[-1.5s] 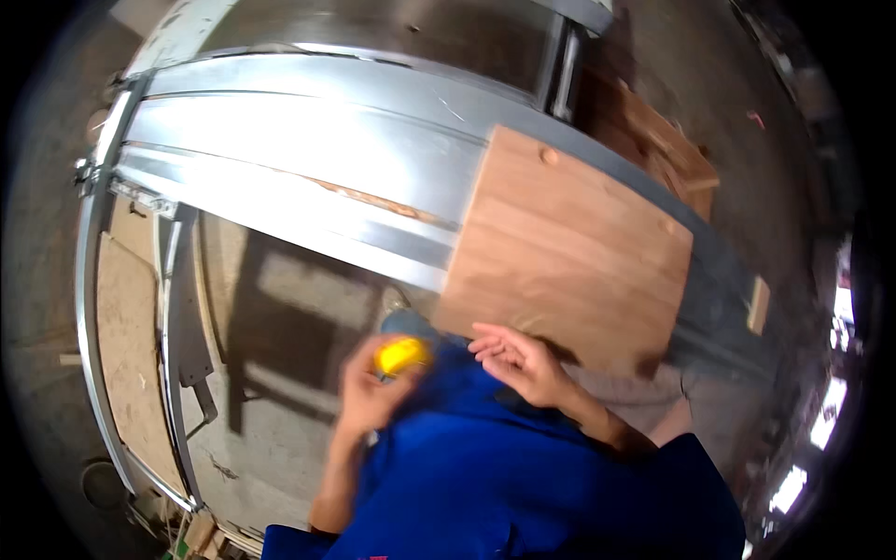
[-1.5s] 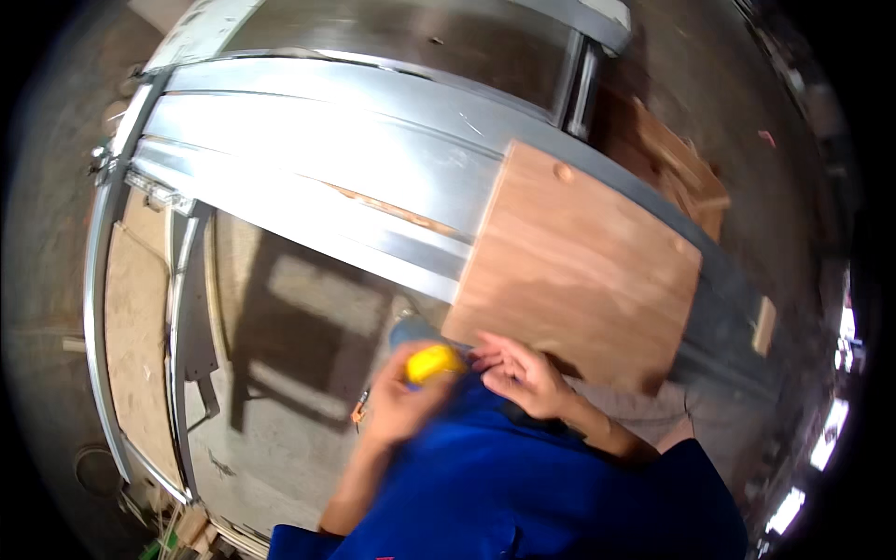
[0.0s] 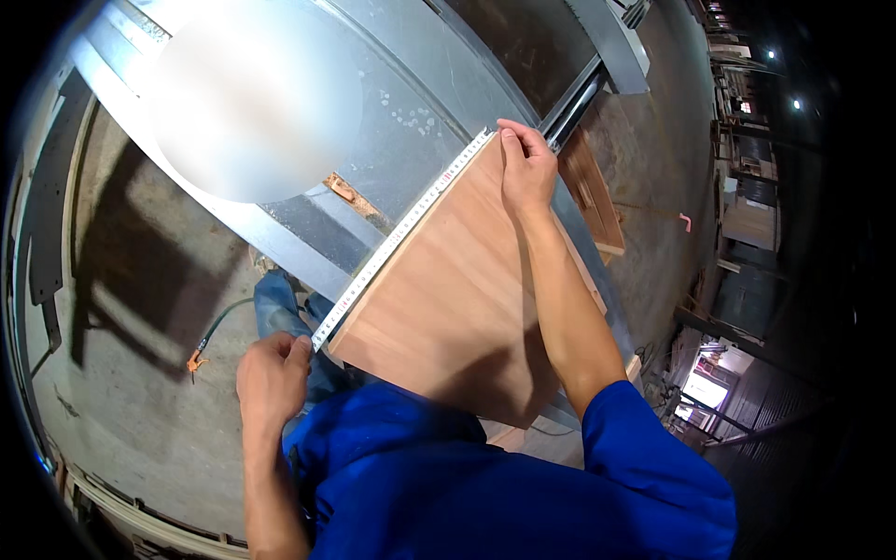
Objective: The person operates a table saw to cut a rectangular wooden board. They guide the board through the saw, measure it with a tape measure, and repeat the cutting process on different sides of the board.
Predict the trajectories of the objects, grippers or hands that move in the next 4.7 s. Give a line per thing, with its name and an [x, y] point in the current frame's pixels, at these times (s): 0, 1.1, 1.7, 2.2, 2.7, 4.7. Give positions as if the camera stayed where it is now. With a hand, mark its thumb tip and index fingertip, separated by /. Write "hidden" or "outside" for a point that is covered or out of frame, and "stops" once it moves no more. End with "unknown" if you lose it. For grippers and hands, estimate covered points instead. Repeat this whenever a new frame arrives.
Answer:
wooden board with two round holes: [469, 301] [469, 301] [469, 301] [471, 289] [480, 292] [568, 325]
saw rip fence with white base and lever: [732, 117] [732, 117] [732, 117] [732, 117] [732, 117] outside
left hand: [303, 339]/[302, 359] [297, 386]/[290, 396] [291, 389]/[285, 396] [259, 339]/[257, 342] [357, 276]/[344, 264] [562, 201]/[552, 207]
right hand: [509, 131]/[503, 124] [507, 115]/[515, 115] [505, 118]/[513, 116] [513, 295]/[545, 279] [537, 379]/[541, 377] outside/[680, 6]

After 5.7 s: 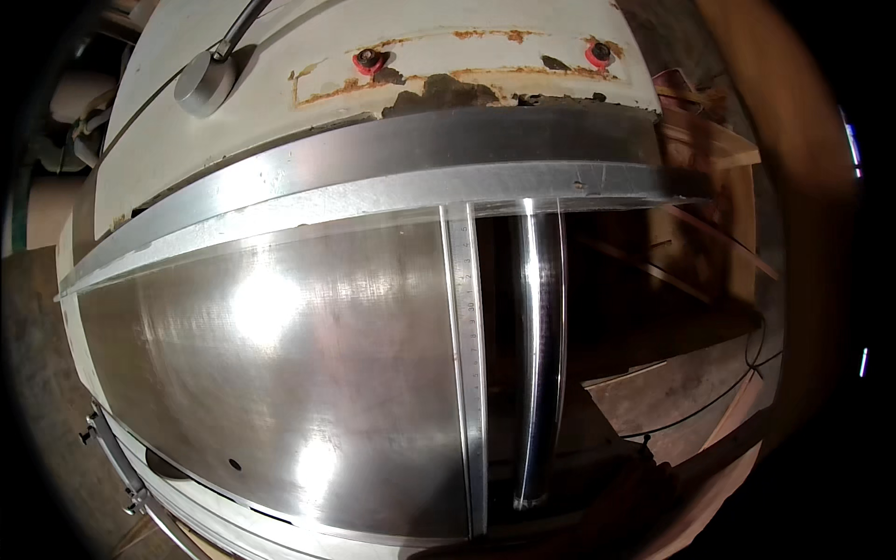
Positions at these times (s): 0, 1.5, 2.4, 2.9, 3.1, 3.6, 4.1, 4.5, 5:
left hand: [663, 500]/[648, 495] [668, 490]/[663, 482] [687, 479]/[687, 461] [693, 468]/[698, 449] [694, 466]/[697, 451] [697, 468]/[693, 459] [699, 461]/[695, 455] [700, 459]/[699, 448] [695, 464]/[700, 447]
right hand: outside outside outside [583, 3]/[576, 27] [580, 7]/[572, 32] outside outside outside outside

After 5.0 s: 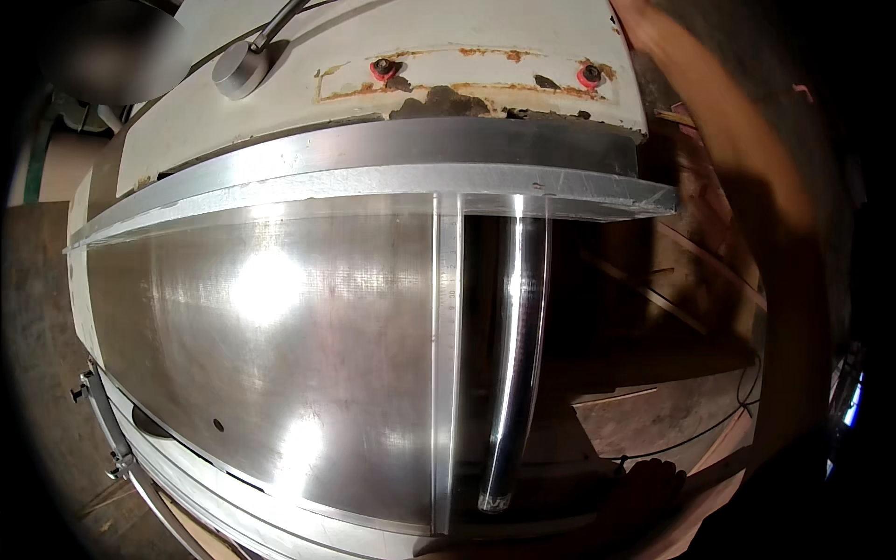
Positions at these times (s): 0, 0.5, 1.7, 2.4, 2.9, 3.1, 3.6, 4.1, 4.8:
wooden board with two round holes: [686, 518] [686, 518] [685, 521] [457, 494] [343, 438] [328, 408] [297, 457] [265, 444] [258, 438]
saw rip fence with white base and lever: [395, 116] [452, 91] [293, 90] stops
left hand: [669, 490]/[676, 473] [650, 507]/[651, 498] [612, 532]/[584, 521] [309, 478]/[278, 460] [422, 501]/[344, 496] [413, 475]/[324, 468] [419, 482]/[326, 477] [370, 472]/[287, 463] [354, 469]/[276, 458]
right hand: outside [681, 63]/[655, 50] [748, 462]/[747, 462] [681, 377]/[660, 351] [602, 334]/[601, 315] [594, 326]/[602, 273] [615, 376]/[525, 376] [569, 376]/[459, 382] [550, 379]/[432, 384]

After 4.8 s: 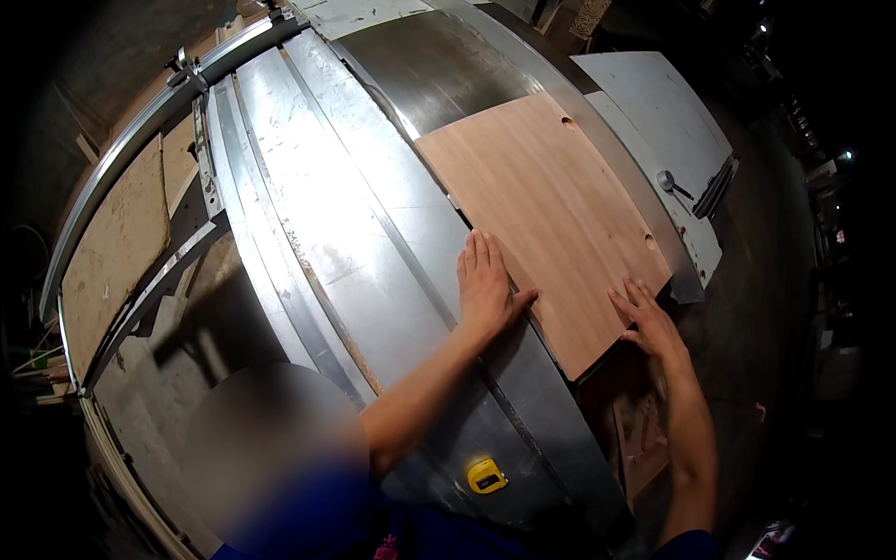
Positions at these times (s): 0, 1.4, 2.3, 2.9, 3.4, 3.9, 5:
yellow tape measure: [486, 476] [486, 476] [474, 480] [445, 531] outside outside outside
wooden board with two round holes: [552, 221] [563, 237] [580, 393] [565, 463] [553, 458] stops
left hand: [532, 290]/[488, 235] [549, 313]/[506, 258] [454, 480]/[471, 464] [440, 529]/[450, 510] outside outside outside
right hand: [629, 337]/[613, 291] [643, 319]/[632, 323] [622, 448]/[620, 449] [576, 503]/[580, 499] outside outside outside

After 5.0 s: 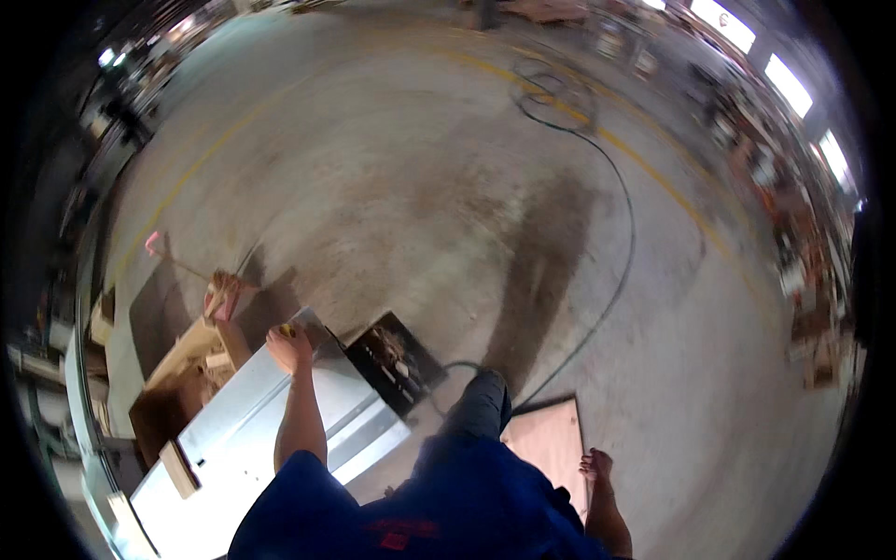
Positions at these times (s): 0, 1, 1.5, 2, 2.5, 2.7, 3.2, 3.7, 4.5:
yellow tape measure: [288, 330] hidden hidden hidden [130, 232] [102, 243] [75, 336] [77, 407] [78, 423]
left hand: [295, 325]/[282, 331] [413, 264]/[415, 269] [327, 239]/[333, 247] [202, 208]/[205, 217] [129, 230]/[136, 235] [102, 241]/[100, 250] [102, 339]/[107, 341] [104, 400]/[108, 398] [101, 440]/[104, 442]
right hand: [589, 450]/[587, 451] [473, 148]/[476, 150] [289, 124]/[293, 131] [197, 143]/[199, 148] [127, 218]/[134, 223] [102, 250]/[106, 257] [76, 342]/[81, 344] [80, 411]/[78, 413] [79, 425]/[85, 430]

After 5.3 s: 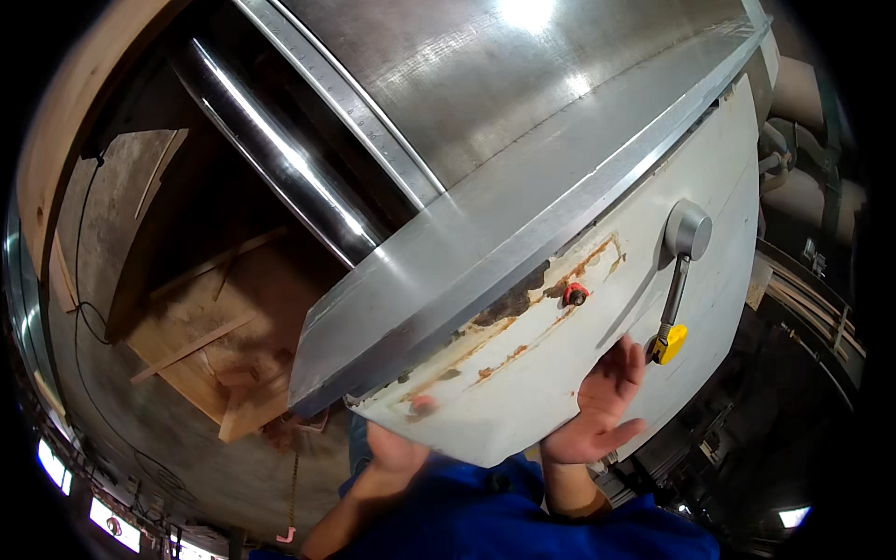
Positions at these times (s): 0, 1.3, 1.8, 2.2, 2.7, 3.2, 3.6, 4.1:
left hand: [366, 387]/[413, 357] [361, 391]/[408, 360] [359, 391]/[407, 357] [358, 396]/[409, 361] [367, 389]/[408, 358] [414, 393]/[396, 366] [414, 365]/[406, 346] [417, 362]/[409, 342]
right hand: [648, 431]/[646, 350] [659, 426]/[649, 340] [652, 427]/[649, 345] [660, 427]/[654, 343] [652, 429]/[652, 360] [636, 386]/[655, 345] [663, 310]/[683, 294] [510, 394]/[538, 358]

